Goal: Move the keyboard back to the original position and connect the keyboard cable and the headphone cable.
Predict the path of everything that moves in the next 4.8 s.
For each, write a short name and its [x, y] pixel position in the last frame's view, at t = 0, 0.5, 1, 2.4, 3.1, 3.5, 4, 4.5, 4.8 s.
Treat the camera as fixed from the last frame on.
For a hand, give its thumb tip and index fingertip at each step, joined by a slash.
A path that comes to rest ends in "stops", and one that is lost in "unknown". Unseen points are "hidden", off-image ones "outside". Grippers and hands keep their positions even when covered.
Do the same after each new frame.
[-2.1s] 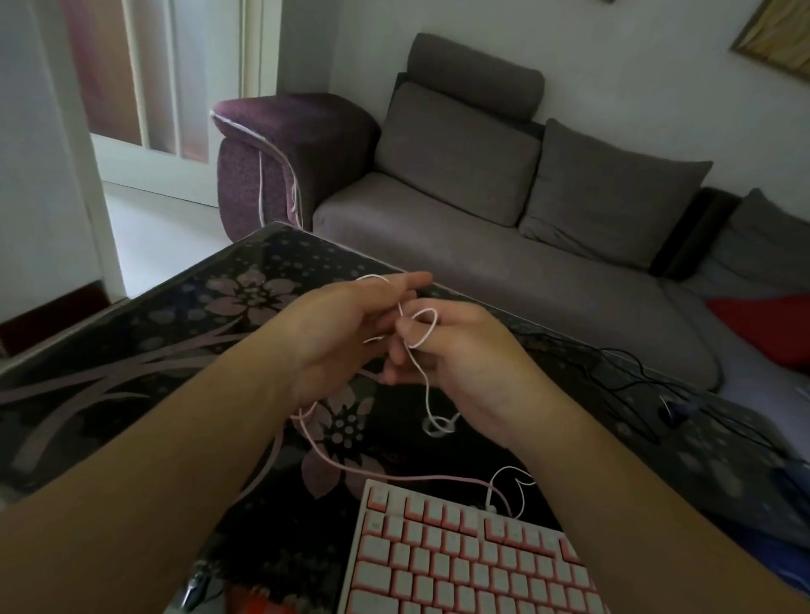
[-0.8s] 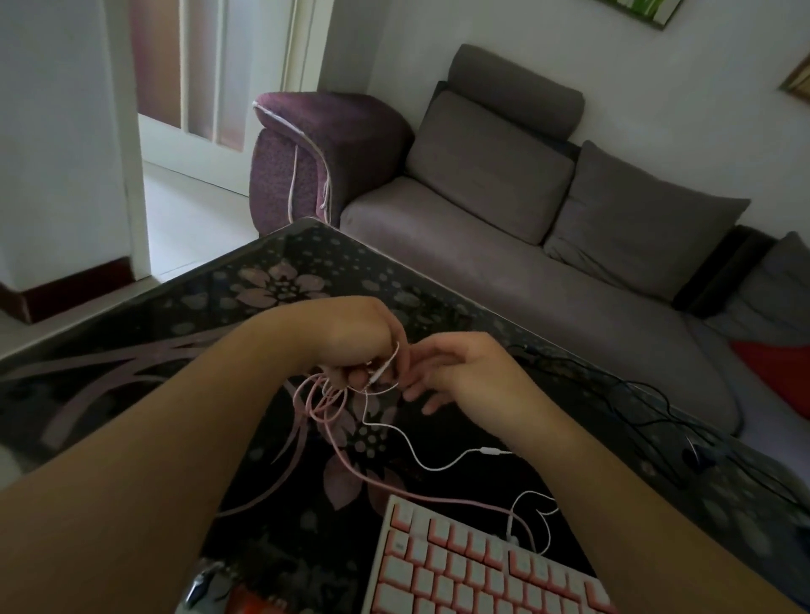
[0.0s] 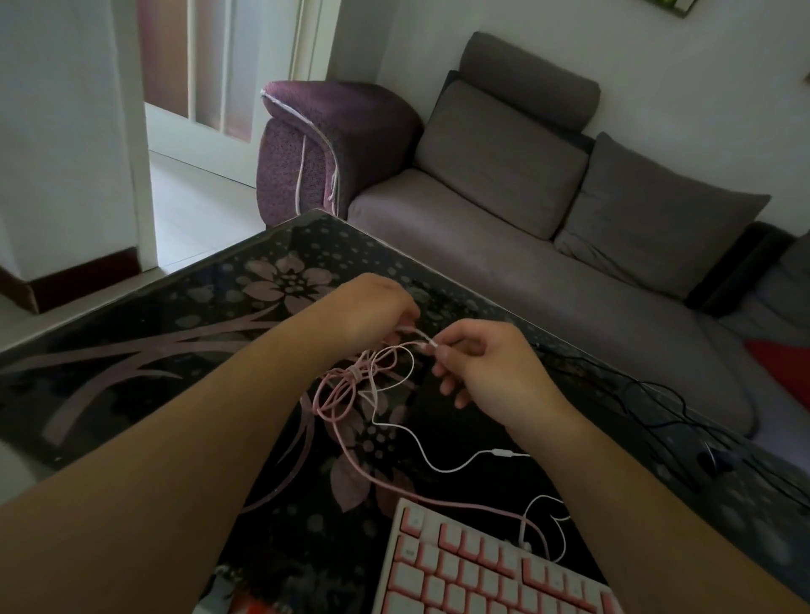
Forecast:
white wired earphones: [395, 424] [396, 423] [393, 415] [396, 449] [417, 461] [505, 455] [566, 446] [585, 562] [585, 562]
left hand: [413, 307]/[421, 321] [400, 312]/[415, 318] [409, 302]/[423, 310] [414, 354]/[423, 348] [424, 351]/[436, 335] [521, 459]/[513, 451] [523, 424]/[533, 452] outside/[570, 498] outside/[594, 566]
right hand: [438, 350]/[427, 352] [451, 377]/[443, 365] [386, 367]/[404, 345] [476, 412]/[456, 404] [501, 398]/[474, 388] [526, 471]/[518, 445] [601, 462]/[597, 454] [643, 591]/[614, 516] outside/[603, 553]

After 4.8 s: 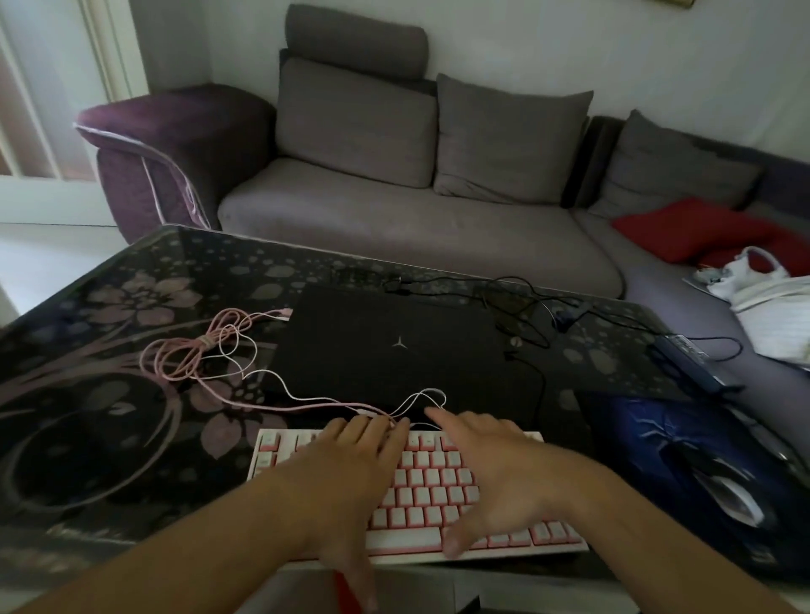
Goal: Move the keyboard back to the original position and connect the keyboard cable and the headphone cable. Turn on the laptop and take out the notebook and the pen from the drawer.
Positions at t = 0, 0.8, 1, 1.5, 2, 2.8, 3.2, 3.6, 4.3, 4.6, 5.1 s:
white wired earphones: [348, 404] [382, 412] [379, 414] [416, 387] [434, 344] [434, 354] [438, 428] [554, 457] stops
black laptop: [400, 346] [400, 346] [400, 346] [400, 346] [400, 346] [400, 346] [400, 346] [400, 346] [397, 347] [402, 341] [403, 302]
left hand: [376, 576]/[418, 418] [363, 393]/[369, 377] [347, 382]/[346, 389] [424, 398]/[425, 404] [413, 336]/[421, 357] [390, 351]/[399, 361] [388, 398]/[401, 393] [322, 389]/[314, 383] [288, 401]/[275, 352] [295, 388]/[284, 358] [299, 393]/[295, 358]
right hand: [451, 552]/[426, 408] [426, 407]/[420, 378] [442, 416]/[420, 414] [415, 387]/[410, 395] [456, 368]/[445, 364] [499, 352]/[485, 356] [550, 435]/[543, 438] [439, 407]/[432, 360] [412, 400]/[400, 352] [430, 362]/[413, 335] [459, 184]/[442, 175]

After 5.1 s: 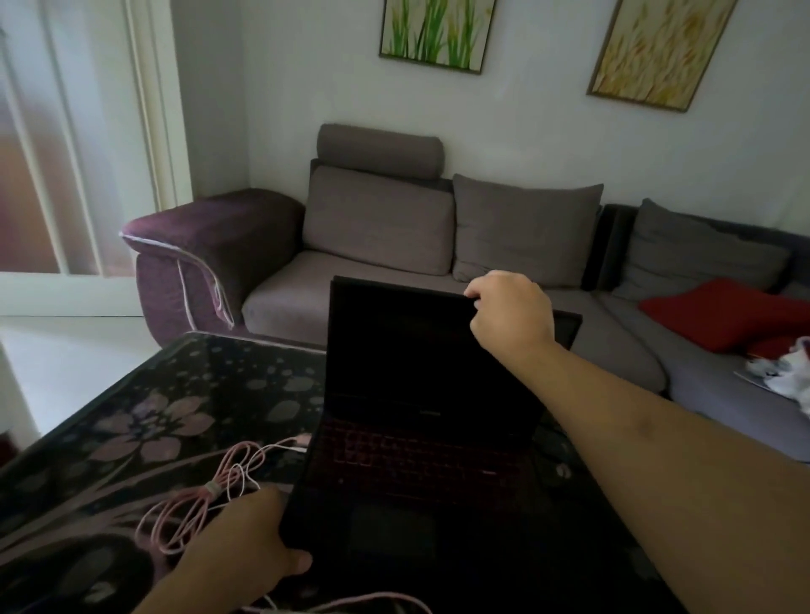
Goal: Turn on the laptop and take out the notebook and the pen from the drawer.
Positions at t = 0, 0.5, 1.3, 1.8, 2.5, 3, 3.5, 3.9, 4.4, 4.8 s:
black laptop: [430, 424] [431, 422] [382, 381] stops
left hand: [311, 573]/[308, 508] [310, 561]/[313, 498] outside outside outside outside outside outside outside outside
right hand: [491, 308]/[472, 297] [482, 339]/[469, 295] outside unknown

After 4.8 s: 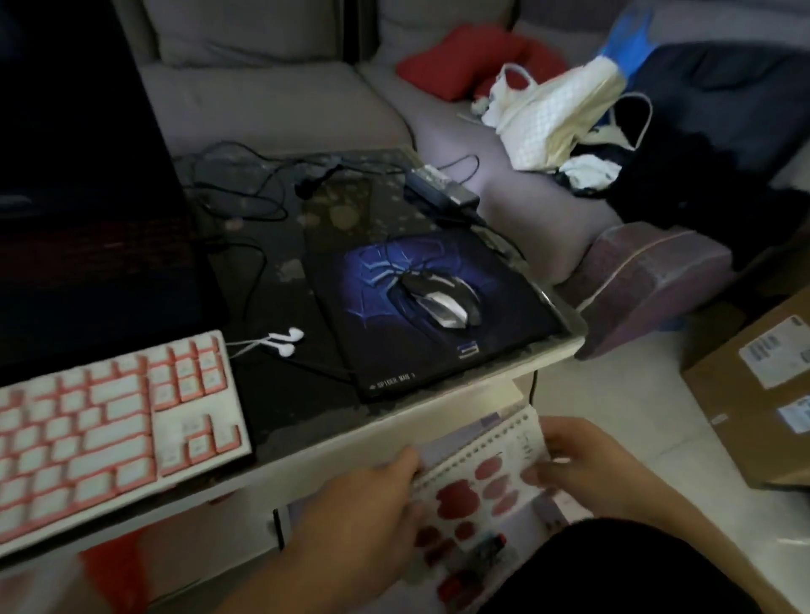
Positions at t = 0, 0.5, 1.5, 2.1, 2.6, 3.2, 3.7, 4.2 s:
white drawer with dark front: [418, 513] [418, 513] [418, 513] [418, 513] [418, 513] [418, 513] [417, 510] [396, 477]
spiral notebook with red apples: [475, 494] [363, 297] [339, 310] stops
black marker with red cap: [471, 570] [471, 570] [471, 570] [471, 570] [444, 555] [470, 518] [469, 505] [450, 447]
red pen in clear wrapper: hidden hidden [460, 587] [460, 587] [460, 587] [458, 536] hidden hidden
clear plastic set square: hidden hidden hidden [417, 455] [380, 500] [393, 494] [398, 488] [389, 461]
small white and teal eraser: hidden hidden hidden hidden [384, 519] [395, 517] [402, 508] hidden
left hand: [431, 498]/[434, 470] [311, 290]/[311, 276] [409, 533]/[419, 532] [437, 462]/[448, 449] [387, 489]/[394, 492] [403, 487]/[415, 492] [412, 474]/[421, 481] [404, 464]/[411, 466]
right hand: [531, 482]/[509, 461] [409, 304]/[393, 277] [465, 557]/[452, 530] [441, 487]/[413, 468] [455, 559]/[452, 526] [469, 553]/[478, 543] [479, 532]/[475, 520] [448, 455]/[448, 467]

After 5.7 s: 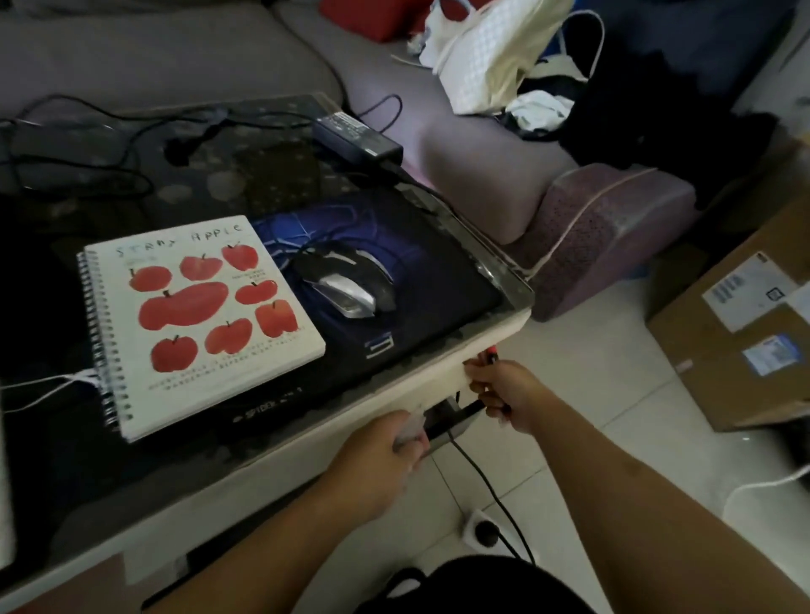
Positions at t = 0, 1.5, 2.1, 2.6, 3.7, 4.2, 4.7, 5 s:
spiral notebook with red apples: [200, 320] [200, 320] [200, 320] [200, 320] [190, 284] [140, 276] outside outside
black marker with red cap: [495, 377] [614, 312] [159, 278] [183, 296] [201, 251] [125, 229] outside hidden
red pen in clear wrapper: hidden [586, 282] hidden hidden [240, 235] [205, 245] [47, 230] outside
clear plastic set square: [410, 428] [413, 354] [256, 320] [127, 292] [153, 258] [66, 250] outside hidden
small white and teal eraser: hidden hidden hidden hidden [97, 253] outside outside hidden
left hand: [417, 441]/[433, 435] [445, 382]/[445, 381] [96, 306]/[159, 282] outside/[46, 249] [117, 281]/[134, 268] [32, 271]/[71, 258] outside unknown
right hand: [469, 376]/[473, 381] [547, 316]/[533, 314] [176, 316]/[187, 270] [233, 284]/[218, 254] [206, 233]/[182, 225] [135, 192]/[94, 172] outside unknown

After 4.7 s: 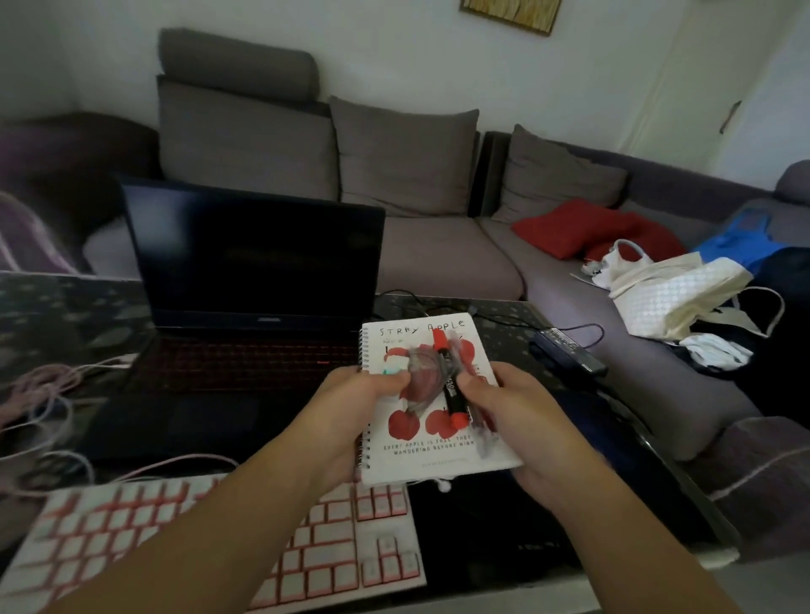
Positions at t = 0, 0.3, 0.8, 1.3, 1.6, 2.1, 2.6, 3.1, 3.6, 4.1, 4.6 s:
spiral notebook with red apples: [433, 399] [244, 398] outside outside outside outside outside outside stops
black marker with red cap: [449, 377] [252, 379] outside outside outside outside outside outside stops
red pen in clear wrapper: [472, 405] [303, 403] outside outside outside outside outside outside stops
clear plastic set square: [424, 377] [222, 376] outside outside outside outside outside outside outside outside outside
small white and teal eraser: [396, 365] hidden hidden hidden hidden hidden hidden hidden outside stops
left hand: [407, 387]/[417, 386] [209, 388]/[215, 384] outside outside outside outside outside outside outside outside outside
right hand: [457, 380]/[454, 374] [256, 387]/[253, 385] outside outside outside outside outside outside outside outside outside

